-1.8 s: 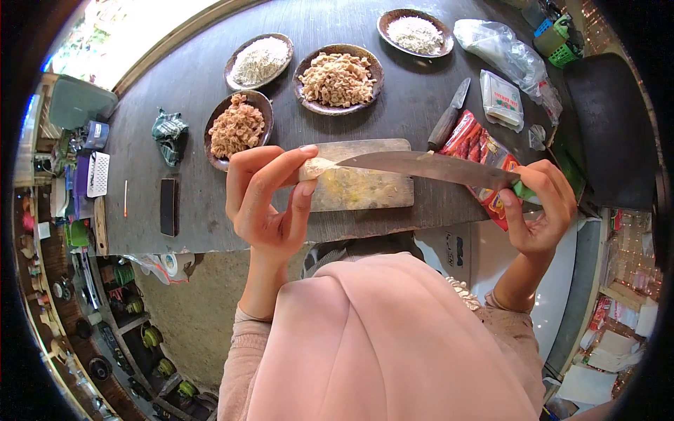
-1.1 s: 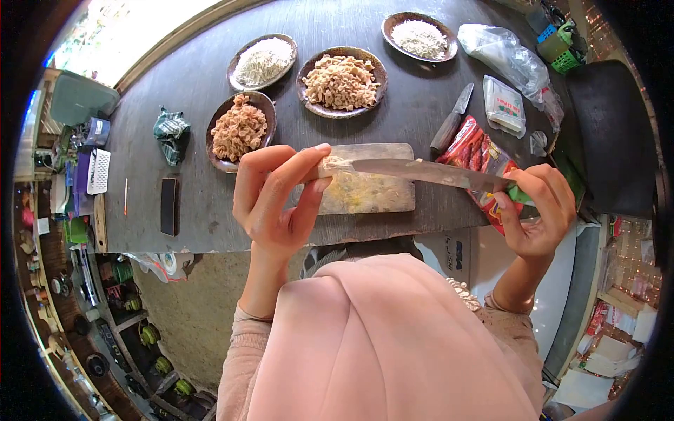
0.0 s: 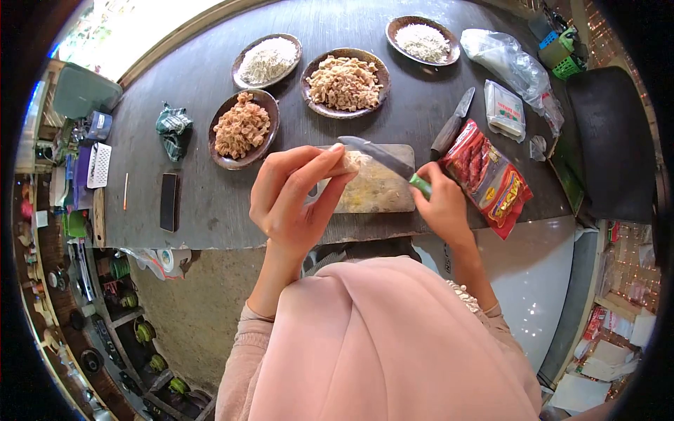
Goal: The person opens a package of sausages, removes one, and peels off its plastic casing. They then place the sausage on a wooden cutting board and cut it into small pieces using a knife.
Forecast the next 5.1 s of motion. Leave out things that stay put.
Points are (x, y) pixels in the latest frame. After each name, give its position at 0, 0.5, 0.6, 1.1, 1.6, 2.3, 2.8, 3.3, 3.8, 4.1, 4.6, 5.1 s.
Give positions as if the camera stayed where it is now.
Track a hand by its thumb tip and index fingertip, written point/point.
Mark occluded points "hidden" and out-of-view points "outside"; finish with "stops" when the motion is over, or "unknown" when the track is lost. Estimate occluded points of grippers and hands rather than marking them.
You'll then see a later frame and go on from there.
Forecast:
green-handled knife: (392, 164) (353, 162) stops
sausage: (347, 162) (351, 206) (361, 196) (366, 199) (366, 179) (348, 167) (340, 158) (344, 184) (352, 195) (349, 168) (353, 176) (351, 177)
left hand: (344, 169)/(338, 147) (360, 183)/(362, 174) (360, 193)/(360, 181) (366, 206)/(362, 195) (356, 171)/(343, 163) (348, 176)/(345, 171) (328, 176)/(330, 173) (336, 195)/(335, 187) (345, 200)/(346, 191) (344, 194)/(347, 186) (352, 203)/(353, 196) (346, 199)/(346, 196)
right hand: (412, 186)/(421, 177) (395, 203)/(398, 176) (380, 216)/(380, 190) (381, 203)/(381, 196) (371, 171)/(371, 169) (355, 170)/(358, 164) (356, 171)/(348, 175) (348, 186)/(351, 176) (354, 200)/(359, 193) (355, 190)/(361, 184) (368, 204)/(370, 203) (360, 203)/(363, 203)

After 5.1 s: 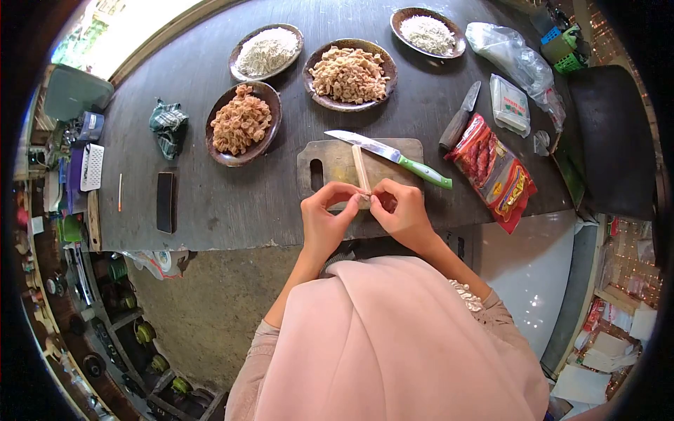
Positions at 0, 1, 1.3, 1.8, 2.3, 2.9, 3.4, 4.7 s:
sausage: (361, 174) (366, 175) (367, 168) (373, 173) (380, 195) (369, 183) (392, 163) (375, 165)
clear plastic sausage casing: hidden hidden hidden (349, 208) (341, 195) (364, 212) (378, 198) (366, 204)
left hand: (356, 196)/(357, 193) (345, 209)/(344, 203) (350, 203)/(346, 191) (348, 205)/(347, 199) (326, 186)/(328, 184) (360, 205)/(365, 202) (362, 202)/(362, 200) (352, 210)/(355, 210)
right hand: (371, 200)/(374, 200) (368, 170)/(366, 157) (357, 178)/(368, 148) (366, 181)/(374, 155) (396, 189)/(388, 185) (381, 193)/(372, 183) (404, 158)/(373, 152) (366, 179)/(363, 153)

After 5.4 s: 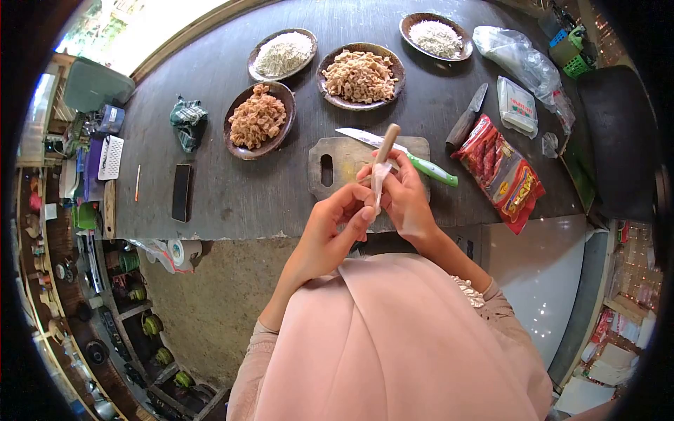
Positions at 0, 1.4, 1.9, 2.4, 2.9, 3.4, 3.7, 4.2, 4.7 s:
green-handled knife: (400, 152) (400, 152) (400, 152) (400, 152) (400, 152) (404, 146) (401, 159) (409, 165) (424, 158)
sausage: (383, 156) (377, 165) (343, 189) (357, 191) (383, 180) (373, 178) (376, 172) (383, 158) (386, 155)
clear plastic sausage casing: (378, 187) (289, 203) (329, 168) (526, 165) (512, 169) stops
left hand: (369, 206)/(372, 207) (268, 194)/(266, 195) (331, 192)/(331, 189) (348, 205)/(357, 185) (377, 189)/(383, 177) (371, 187)/(360, 173) (374, 175)/(351, 154) (378, 170)/(352, 139) (370, 159)/(375, 145)
right hand: (377, 164)/(373, 154) (388, 173)/(386, 158) (352, 215)/(347, 200) (526, 181)/(531, 173) (456, 181)/(462, 158) (428, 172)/(427, 152) (431, 187)/(425, 156) (441, 198)/(429, 166) (450, 194)/(442, 159)

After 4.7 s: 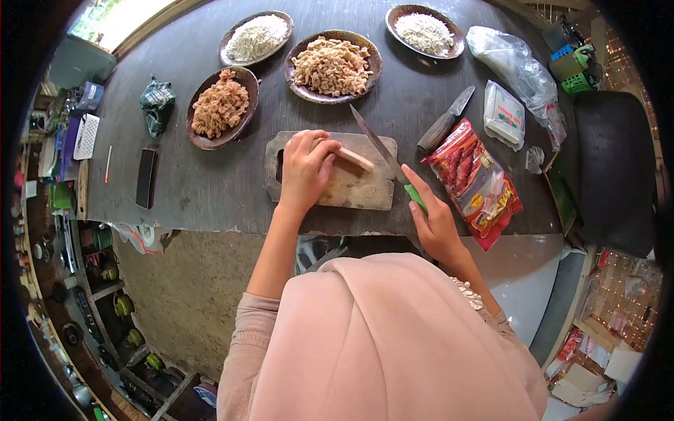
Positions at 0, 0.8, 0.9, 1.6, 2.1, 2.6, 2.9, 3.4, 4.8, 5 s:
green-handled knife: (390, 161) (384, 174) (385, 173) (374, 184) (372, 190) (371, 189) (361, 192) (356, 194) (347, 195) (348, 193)
sausage: (347, 155) (343, 163) (345, 165) (345, 176) (339, 180) (335, 183) (334, 184) (332, 186) stops
left hand: (330, 158)/(335, 144) (342, 168)/(339, 158) (344, 171)/(342, 161) (329, 194)/(323, 188) (326, 196)/(322, 188) (326, 198)/(322, 188) (327, 199)/(322, 189) (327, 199)/(322, 191) stops
right hand: (413, 204)/(407, 166) (409, 224)/(404, 187) (411, 225)/(406, 187) (402, 235)/(389, 194) (395, 238)/(380, 198) (393, 234)/(380, 197) (385, 239)/(372, 201) (379, 240)/(364, 202) (372, 238)/(354, 204) (371, 238)/(355, 203)

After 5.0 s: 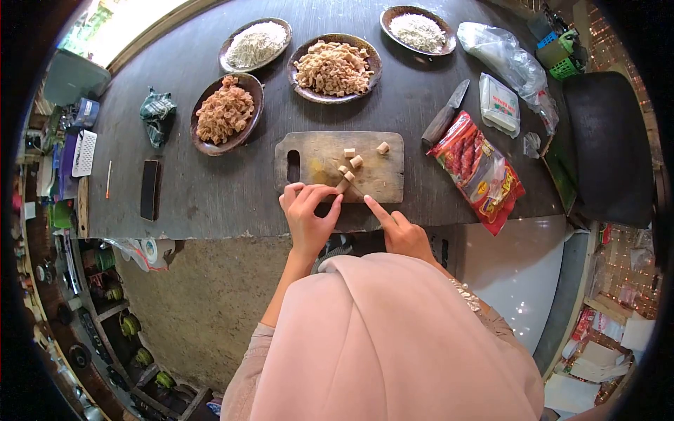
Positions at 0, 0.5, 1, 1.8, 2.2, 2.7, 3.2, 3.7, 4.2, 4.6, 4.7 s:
green-handled knife: (358, 191) (353, 194) (353, 186) (389, 162) (355, 188) (344, 194) (344, 192) (358, 182) (352, 191) stops
sausage: (342, 185) (338, 189) (334, 185) (331, 184) (329, 181) (326, 184) (327, 185) (333, 178) stops
left hand: (338, 197)/(333, 193) (336, 198)/(333, 194) (329, 193)/(328, 188) (333, 192)/(326, 184) (329, 191)/(325, 184) (328, 190)/(325, 185) (329, 191)/(325, 185) (334, 185)/(333, 179) (333, 186)/(327, 179) stops
right hand: (385, 232)/(369, 196) (382, 236)/(364, 201) (383, 229)/(370, 194) (408, 203)/(403, 166) (384, 232)/(372, 196) (375, 243)/(364, 202) (368, 248)/(361, 202) (384, 233)/(373, 195) (383, 239)/(367, 200) (377, 244)/(364, 201) (375, 242)/(361, 199)

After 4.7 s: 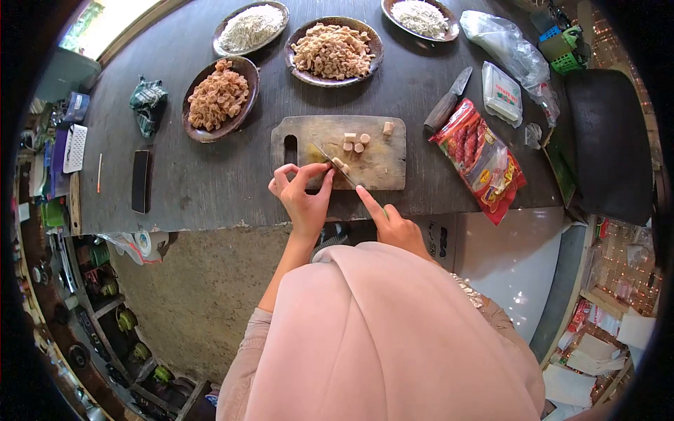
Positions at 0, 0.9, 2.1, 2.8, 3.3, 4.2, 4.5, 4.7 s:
green-handled knife: (348, 177) (394, 169) (380, 163) (347, 180) (337, 181) (379, 171) (385, 172) (370, 175)
small sausage piece: hidden (351, 150) (319, 164) (318, 162) (318, 164) hidden hidden hidden
small sausage piece: hidden hidden hidden hidden hidden hidden (350, 146) (329, 141)
left hand: (330, 173)/(325, 167) (353, 160)/(345, 150) (315, 175)/(313, 167) (317, 175)/(312, 168) (316, 173)/(316, 167) (345, 158)/(338, 150) (353, 154)/(346, 148) (327, 147)/(322, 140)
right hand: (376, 231)/(363, 186) (413, 204)/(400, 168) (408, 203)/(393, 165) (375, 232)/(363, 193) (363, 237)/(351, 194) (384, 222)/(389, 179) (391, 224)/(397, 181) (384, 223)/(385, 182)

